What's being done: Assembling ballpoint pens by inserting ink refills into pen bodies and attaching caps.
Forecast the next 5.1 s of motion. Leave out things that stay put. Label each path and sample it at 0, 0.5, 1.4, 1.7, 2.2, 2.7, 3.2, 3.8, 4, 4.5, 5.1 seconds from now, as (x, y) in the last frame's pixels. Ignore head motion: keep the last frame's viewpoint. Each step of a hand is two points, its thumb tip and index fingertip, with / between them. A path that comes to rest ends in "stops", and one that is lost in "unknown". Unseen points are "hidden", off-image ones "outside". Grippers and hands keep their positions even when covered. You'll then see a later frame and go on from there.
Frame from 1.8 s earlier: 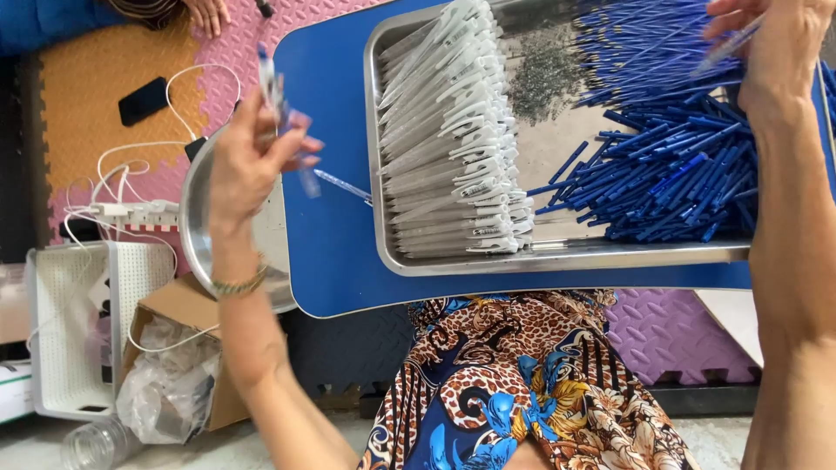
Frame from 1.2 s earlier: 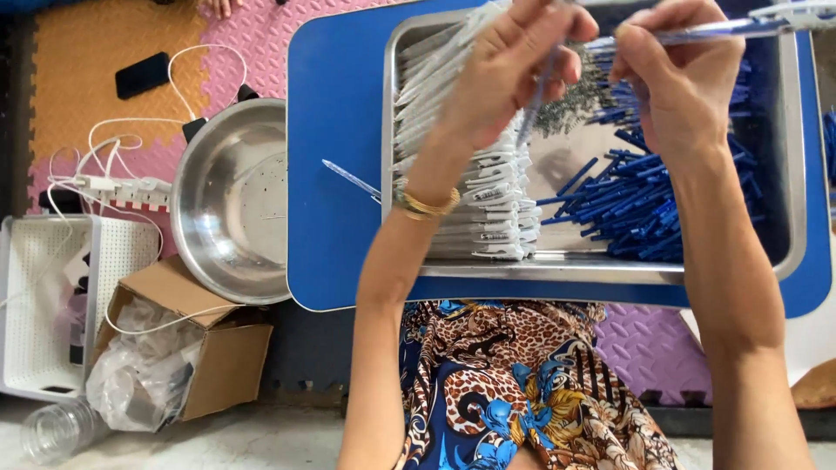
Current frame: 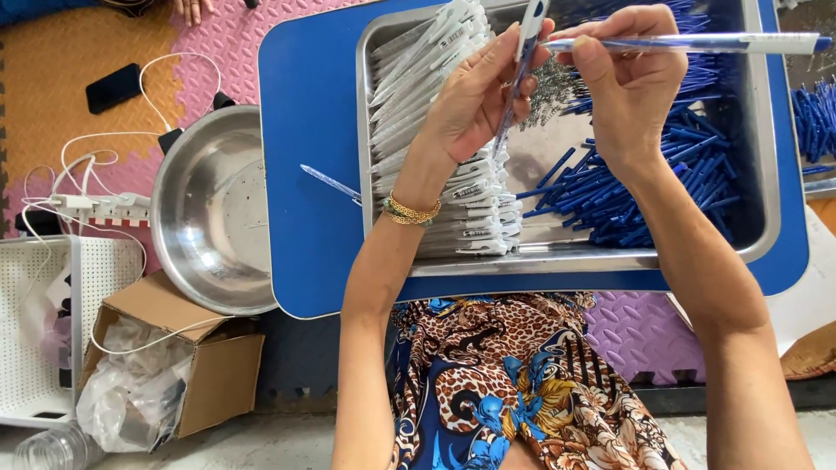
clear and white pen with blue button: (690, 43) (670, 64) (665, 65) (645, 95) (592, 145) (671, 115) (679, 19) (681, 16) (701, 12) (677, 22) (670, 23)
clear and white pen barrel: (517, 76) (520, 80) (520, 89) (521, 91) (517, 85) (509, 62) (541, 87) (528, 93) (534, 91) (521, 95) (522, 93)
dark blue pen plunger tube: hidden hidden outside outside outside (562, 6) (584, 31) (588, 43) (596, 45) (572, 56) (568, 61)
left hand: (505, 38)/(541, 27) (506, 51)/(537, 41) (513, 65)/(535, 47) (516, 66)/(539, 47) (513, 65)/(533, 43) (497, 51)/(526, 29) (528, 76)/(556, 72) (539, 93)/(564, 74) (547, 102)/(558, 65) (548, 99)/(559, 50) (547, 97)/(559, 53)
right hand: (574, 52)/(600, 28) (551, 66)/(585, 46) (545, 69)/(578, 54) (541, 73)/(569, 67) (532, 88)/(536, 97) (604, 66)/(577, 79) (599, 30)/(585, 12) (599, 24)/(590, 21) (613, 15)/(616, 23) (578, 38)/(587, 25) (574, 43)/(585, 34)

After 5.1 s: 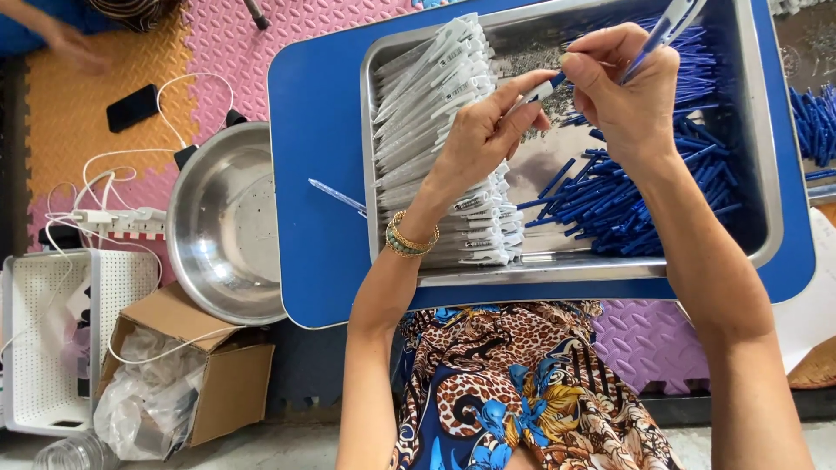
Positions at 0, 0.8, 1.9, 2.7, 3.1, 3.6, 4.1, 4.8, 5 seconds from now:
clear and white pen with blue button: (653, 43) (658, 42) (642, 39) (636, 30) (633, 32) (597, 31) (616, 34) (611, 23) (610, 23)
left hand: (539, 114)/(548, 72) (539, 117)/(548, 76) (535, 112)/(542, 73) (537, 108)/(544, 71) (537, 104)/(544, 66) (536, 112)/(537, 72) (530, 107)/(527, 77) (525, 111)/(540, 63) (519, 111)/(538, 66)

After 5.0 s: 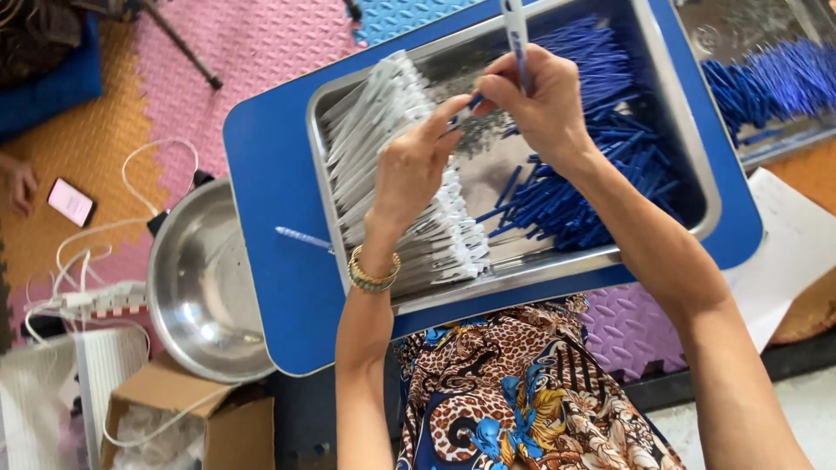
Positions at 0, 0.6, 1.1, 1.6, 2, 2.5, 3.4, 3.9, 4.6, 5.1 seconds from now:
clear and white pen with blue button: (519, 50) (503, 61) (508, 52) (513, 44) (501, 53) (495, 50) (484, 52) (521, 63) (615, 168) (564, 164)
clear and white pen barrel: (444, 128) (440, 135) (430, 136) (423, 138) (422, 137) (416, 136) (412, 136) (411, 152) (421, 147) (413, 154)
dark blue pen plunger tube: (475, 101) (471, 113) (467, 110) (461, 112) (457, 109) (453, 107) (450, 107) (472, 108) hidden hidden
left hand: (459, 136)/(464, 96) (459, 140)/(460, 105) (447, 143)/(455, 107) (453, 137)/(448, 115) (450, 129)/(446, 110) (442, 130)/(440, 108) (440, 125)/(434, 110) (449, 130)/(445, 117) (457, 130)/(456, 120) (453, 126)/(454, 113)
right hand: (479, 88)/(485, 80) (469, 105)/(475, 98) (475, 99)/(476, 82) (471, 92)/(481, 89) (470, 98)/(475, 92) (471, 94)/(471, 91) (462, 99)/(469, 90) (492, 88)/(499, 87) (621, 185)/(625, 181) (573, 151)/(549, 139)

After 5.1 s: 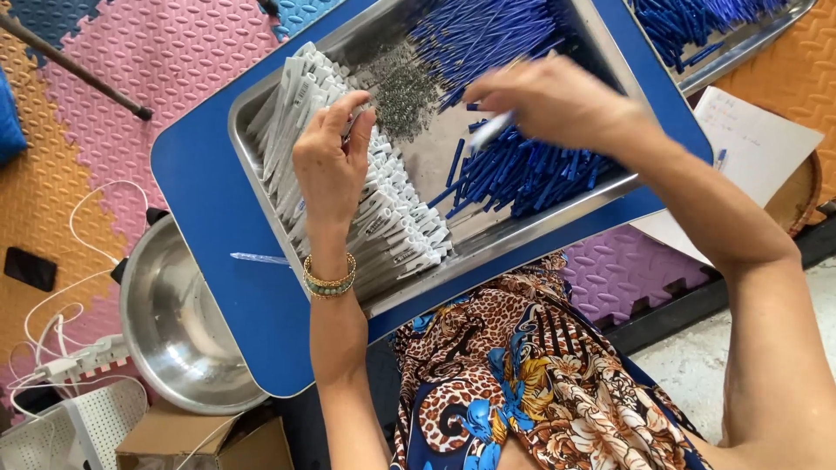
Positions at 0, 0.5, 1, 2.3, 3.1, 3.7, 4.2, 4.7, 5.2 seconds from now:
clear and white pen with blue button: (503, 123) (488, 186) (538, 117) (413, 91) (426, 82) (428, 85) (449, 61) (435, 59) (442, 39)
clear and white pen barrel: (336, 150) (333, 149) (334, 147) (315, 142) (322, 100) (313, 109) (336, 89) (350, 154) (356, 135)
left hand: (370, 111)/(367, 96) (370, 109)/(367, 94) (376, 114)/(366, 92) (362, 117)/(371, 106) (379, 112)/(336, 72) (327, 111)/(300, 79) (372, 117)/(362, 105) (383, 126)/(376, 95) (376, 127)/(382, 88)
right hand: (509, 106)/(480, 99) (491, 156)/(477, 165) (553, 96)/(527, 95) (378, 87)/(371, 112) (390, 85)/(382, 96) (388, 102)/(370, 96) (404, 70)/(394, 71) (391, 104)/(392, 99) (401, 73)/(407, 81)

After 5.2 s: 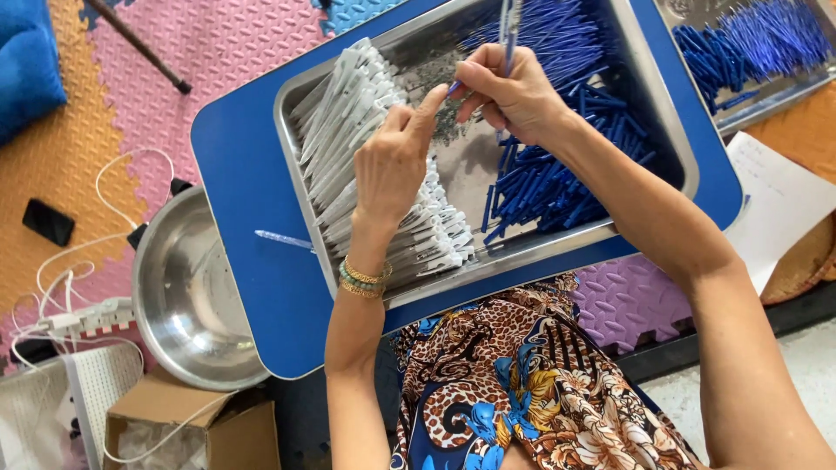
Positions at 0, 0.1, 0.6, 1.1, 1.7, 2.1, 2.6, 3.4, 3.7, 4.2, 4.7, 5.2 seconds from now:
clear and white pen with blue button: (508, 46) (508, 43) (537, 41) (536, 44) (514, 63) (503, 72) (500, 71) (556, 1) (583, 48) outside (461, 75) (459, 78)
clear and white pen barrel: (408, 128) (409, 127) (403, 134) (390, 139) (400, 133) (400, 130) (393, 135) (382, 134) (379, 128) (385, 138) (392, 143) (393, 144)
thin blue ink refill: (453, 89) (454, 89) (457, 83) (453, 89) (464, 80) (460, 85) (456, 87) (487, 27) outside hidden hidden hidden
left hand: (427, 123)/(442, 85) (426, 121)/(442, 86) (427, 120)/(431, 87) (433, 118)/(425, 106) (423, 116)/(435, 87) (424, 117)/(434, 91) (429, 115)/(429, 102) (411, 103)/(405, 97) (407, 97)/(399, 92) (411, 104)/(405, 99) (432, 109)/(425, 108) (436, 118)/(432, 116)
right hand: (463, 73)/(466, 82) (461, 75)/(462, 81) (481, 54)/(478, 54) (483, 59)/(480, 57) (468, 68)/(459, 78) (464, 76)/(455, 83) (464, 67)/(460, 73) outside outside (586, 7)/outside (435, 108)/(437, 106) (437, 110)/(440, 112)

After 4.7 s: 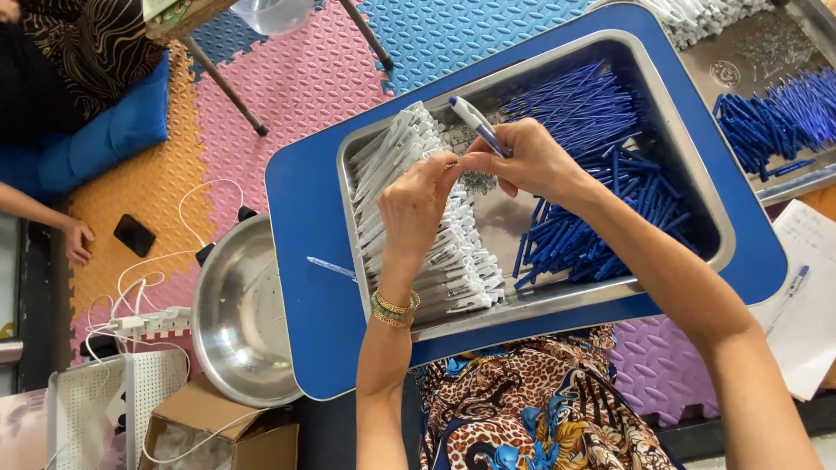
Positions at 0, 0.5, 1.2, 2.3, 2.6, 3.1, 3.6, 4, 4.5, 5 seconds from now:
clear and white pen with blue button: (491, 138) (489, 140) (496, 134) (497, 133) (519, 116) (539, 110) (531, 102) (527, 112) (524, 111) (526, 117)
clear and white pen barrel: (425, 191) (426, 192) (422, 192) (425, 182) (403, 168) (387, 160) (385, 145) (388, 144) hidden hidden
small metal spring: hidden hidden (467, 168) (470, 161) (496, 149) (508, 131) hidden hidden hidden hidden
left hand: (462, 165)/(457, 164) (466, 172)/(463, 170) (460, 170)/(460, 167) (462, 170)/(462, 160) (437, 159)/(438, 138) (422, 147)/(416, 134) (420, 134)/(413, 121) (427, 137)/(421, 122) (428, 132)/(420, 98) (436, 132)/(421, 99)
right hand: (465, 164)/(468, 162) (468, 166)/(471, 167) (475, 156)/(478, 159) (475, 162)/(482, 164) (496, 143)/(501, 143) (507, 123)/(511, 122) (504, 125)/(508, 126) (503, 134)/(505, 132) stops

